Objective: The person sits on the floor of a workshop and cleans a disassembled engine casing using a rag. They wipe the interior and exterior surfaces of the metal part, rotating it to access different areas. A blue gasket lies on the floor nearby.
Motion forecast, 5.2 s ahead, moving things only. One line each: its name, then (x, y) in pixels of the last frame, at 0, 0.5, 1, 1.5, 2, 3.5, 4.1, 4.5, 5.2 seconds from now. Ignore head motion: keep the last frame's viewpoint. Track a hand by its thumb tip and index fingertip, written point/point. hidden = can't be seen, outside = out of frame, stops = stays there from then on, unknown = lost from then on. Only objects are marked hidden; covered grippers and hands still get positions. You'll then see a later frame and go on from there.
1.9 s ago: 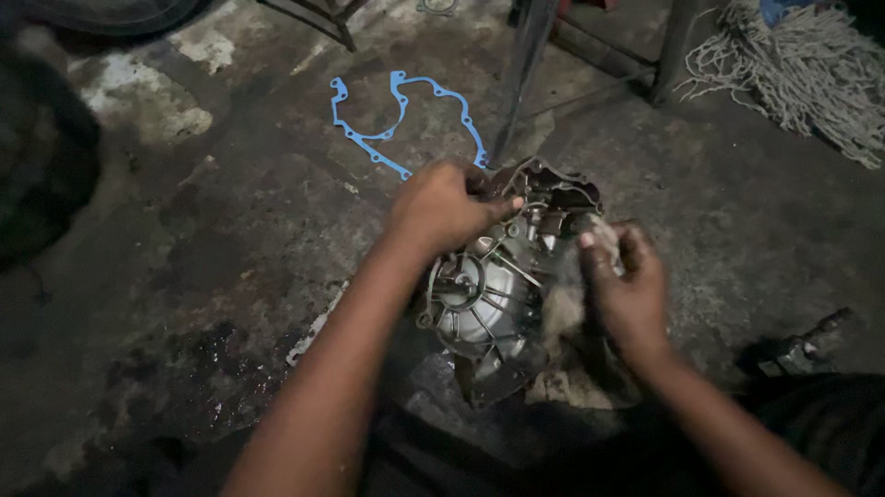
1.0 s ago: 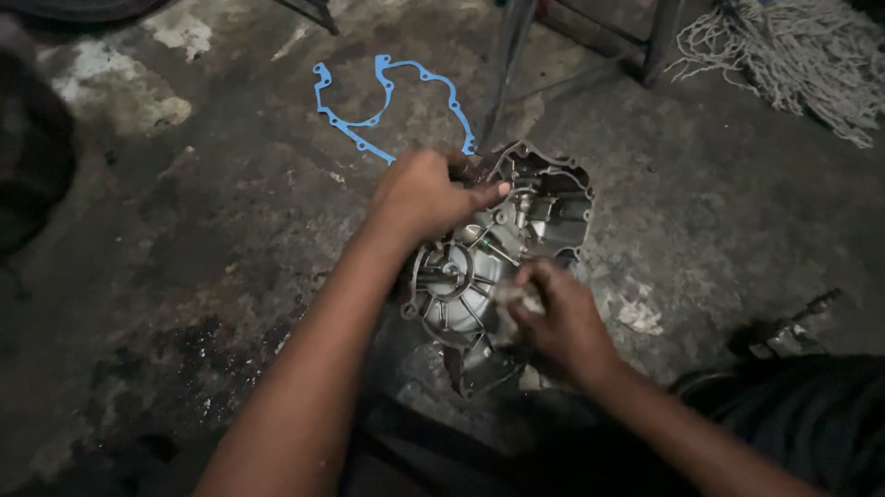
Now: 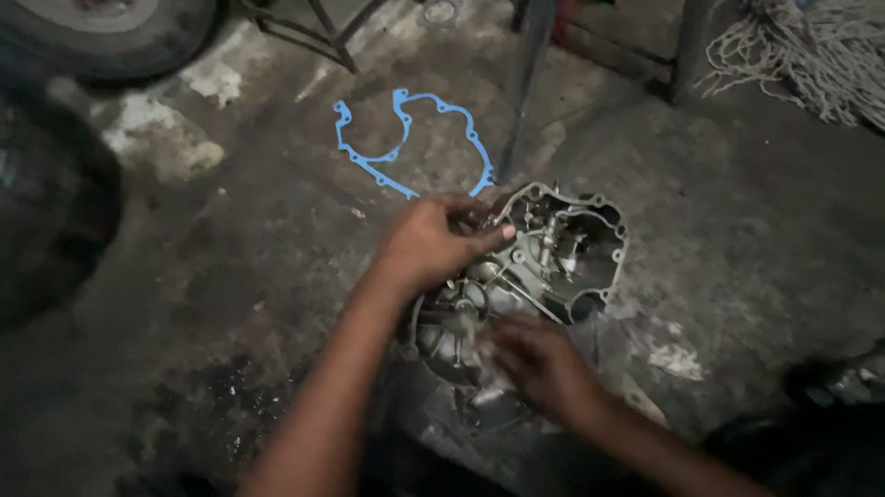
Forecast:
metal engine casing: (516, 294) (526, 290) (532, 292) (526, 299) (532, 296) (532, 303) stops
dirty grey rag: (532, 362) (559, 348) (565, 345) (569, 349) (580, 345) (556, 328) (581, 332) (559, 328) (541, 331)
right hand: (489, 357)/(475, 338) (482, 366)/(453, 340) (492, 379)/(465, 347) (510, 379)/(472, 351) (498, 369)/(482, 350) (526, 308)/(500, 270) (532, 324)/(499, 277) (513, 303)/(496, 281) (525, 300)/(516, 282)

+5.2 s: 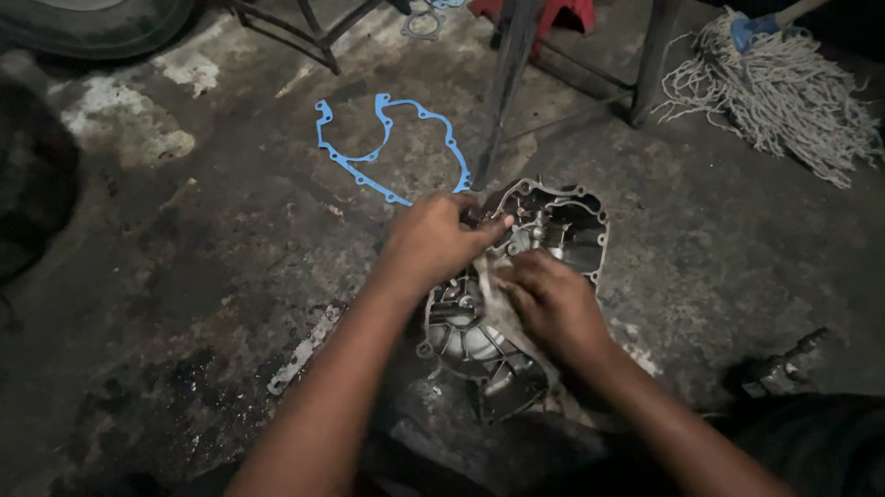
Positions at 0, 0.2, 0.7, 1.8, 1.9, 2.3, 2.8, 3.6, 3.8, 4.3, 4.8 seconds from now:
metal engine casing: (512, 295) (513, 294) (514, 292) (518, 281) (523, 281) (520, 282) (522, 289) (518, 291) (517, 294) (516, 294) (515, 287)
dirty grey rag: (521, 320) (542, 321) (529, 308) (566, 318) (565, 315) (560, 320) (575, 323) (570, 322) (565, 328) (567, 325) (562, 341)
right hand: (507, 290)/(498, 273) (492, 301)/(479, 269) (499, 274)/(503, 255) (485, 298)/(470, 272) (485, 293)/(468, 271) (478, 295)/(466, 264) (485, 301)/(469, 268) (477, 278)/(480, 265) (485, 291)/(470, 264) (467, 279)/(464, 263) (464, 304)/(468, 299)

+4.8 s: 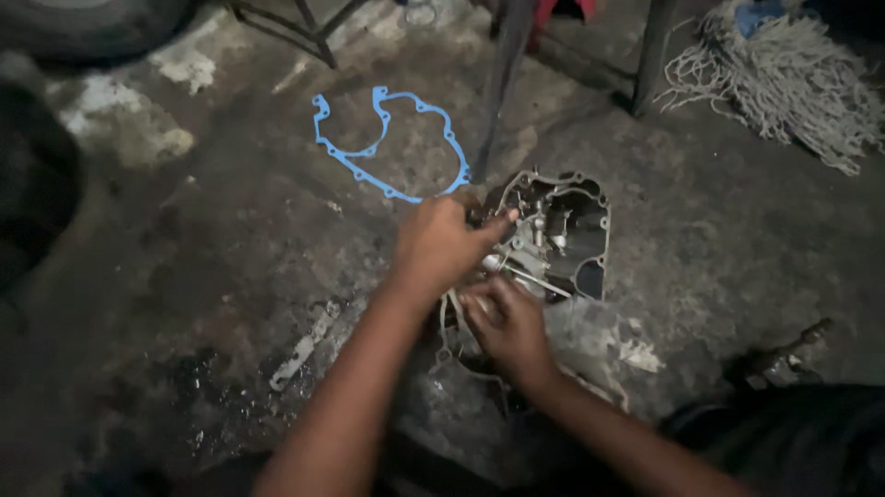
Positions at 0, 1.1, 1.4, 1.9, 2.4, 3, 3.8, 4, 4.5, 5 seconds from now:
metal engine casing: (521, 286) (522, 286) (523, 284) (514, 287) (501, 284) (495, 275) (484, 290) stops
dirty grey rag: (567, 338) (563, 337) (563, 340) (538, 331) (734, 246) (845, 351) (705, 389) (680, 378) (701, 374) (635, 348)
left hand: (514, 217)/(486, 205) (513, 222)/(480, 218) (515, 222)/(480, 213) (505, 226)/(475, 217) (468, 220)/(448, 210) (446, 216)/(400, 179) (711, 359)/(693, 348) (684, 340)/(677, 311) (713, 400)/(691, 367) (456, 391)/(451, 340)
right hand: (468, 300)/(473, 296) (448, 323)/(447, 306) (456, 315)/(455, 302) (471, 286)/(474, 272) (773, 181)/(786, 166) outside (739, 343)/(709, 329) (694, 414)/(696, 393) (717, 329)/(684, 308) (674, 306)/(666, 272)

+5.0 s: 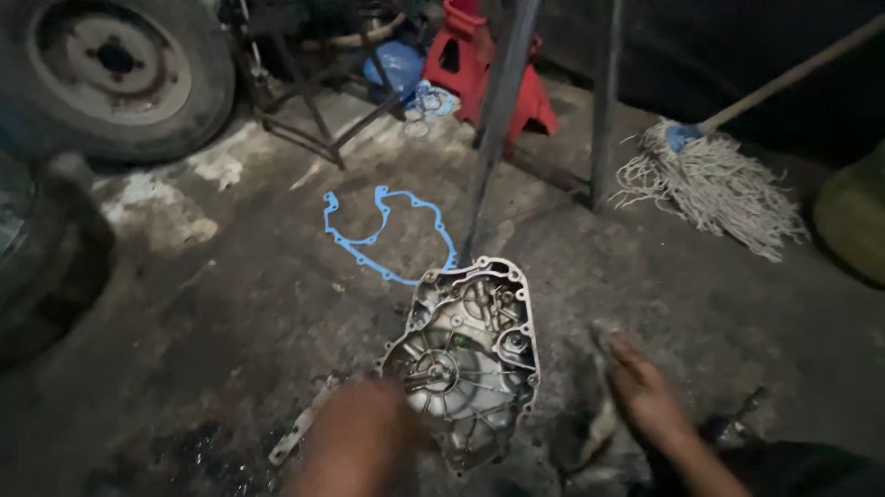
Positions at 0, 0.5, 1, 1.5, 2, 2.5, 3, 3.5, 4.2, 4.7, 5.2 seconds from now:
metal engine casing: (462, 359) (467, 356) (475, 351) (490, 340) (487, 339) (449, 341) (456, 336) (454, 337) (462, 331) stops
dirty grey rag: (592, 407) (569, 425) (546, 449) (541, 453) (539, 470) (534, 446) (526, 453) (525, 454) (533, 436) (541, 429) (543, 453)
left hand: (439, 440)/(434, 398) (402, 392)/(397, 385) (396, 337)/(381, 311) (415, 296)/(384, 257) (439, 299)/(415, 250) (467, 275)/(440, 233) (456, 308)/(429, 282) (449, 303)/(425, 280) (441, 296)/(430, 278) stops
right hand: (617, 367)/(609, 340) (570, 386)/(561, 362) (543, 425)/(519, 395) (535, 424)/(522, 409) (530, 444)/(512, 415) (543, 453)/(517, 418) (524, 446)/(502, 416) (531, 439)/(511, 412) (534, 442)/(513, 419) (521, 406)/(516, 390) (526, 434)/(513, 408)

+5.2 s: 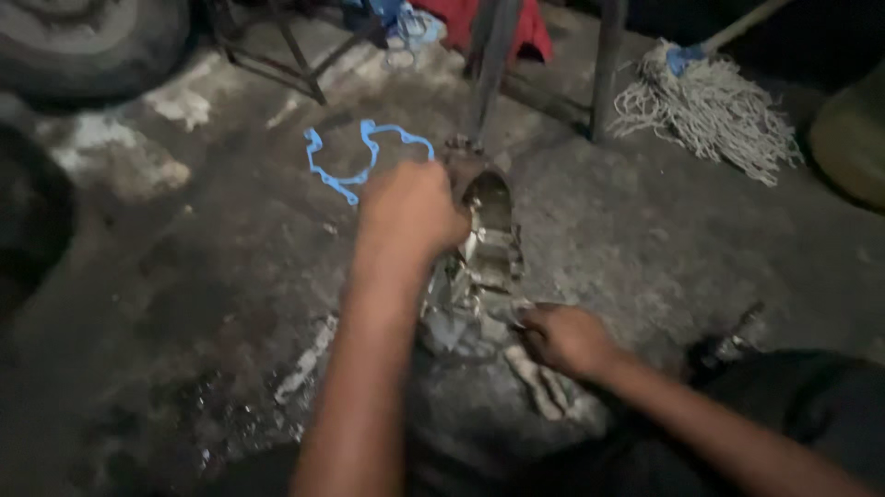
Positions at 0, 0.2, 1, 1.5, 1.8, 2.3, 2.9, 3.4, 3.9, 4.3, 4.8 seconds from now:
dirty grey rag: (543, 370) (527, 401) (527, 399) (562, 385) (555, 411) (553, 403) (566, 347) (588, 317) (598, 327) (629, 308) (581, 314)
left hand: (448, 215)/(434, 199) (449, 215)/(433, 198) (444, 213)/(455, 185) (446, 220)/(429, 203) (445, 224)/(445, 189) (448, 219)/(442, 196) (445, 215)/(444, 187) (456, 218)/(452, 174) stops
right hand: (527, 354)/(514, 332) (502, 365)/(493, 355) (515, 377)/(506, 360) (542, 347)/(530, 325) (534, 383)/(515, 356) (514, 361)/(502, 340) (616, 296)/(590, 283) (656, 313)/(629, 303) (648, 297)/(634, 295) (657, 232)/(616, 244) (585, 291)/(580, 254)

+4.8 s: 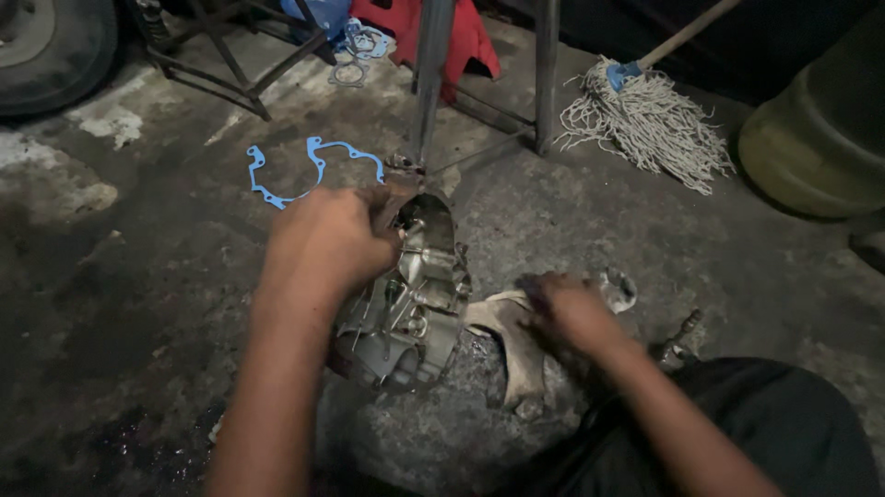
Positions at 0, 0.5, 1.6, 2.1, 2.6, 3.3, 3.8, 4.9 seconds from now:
dirty grey rag: (532, 338) (549, 327) (457, 363) (506, 408) (506, 413) (480, 395) (453, 377) (503, 394)
left hand: (381, 244)/(384, 203) (381, 245)/(386, 199) (380, 237)/(369, 204) (383, 239)/(388, 201) (385, 243)/(369, 222) (397, 244)/(367, 149) (382, 240)/(379, 186) (384, 236)/(371, 204)
right hand: (536, 314)/(529, 277) (566, 273)/(559, 266) (464, 385)/(441, 360) (468, 372)/(445, 350) (481, 388)/(441, 369) (453, 362)/(432, 326) (443, 344)/(436, 336) (463, 379)/(442, 357)

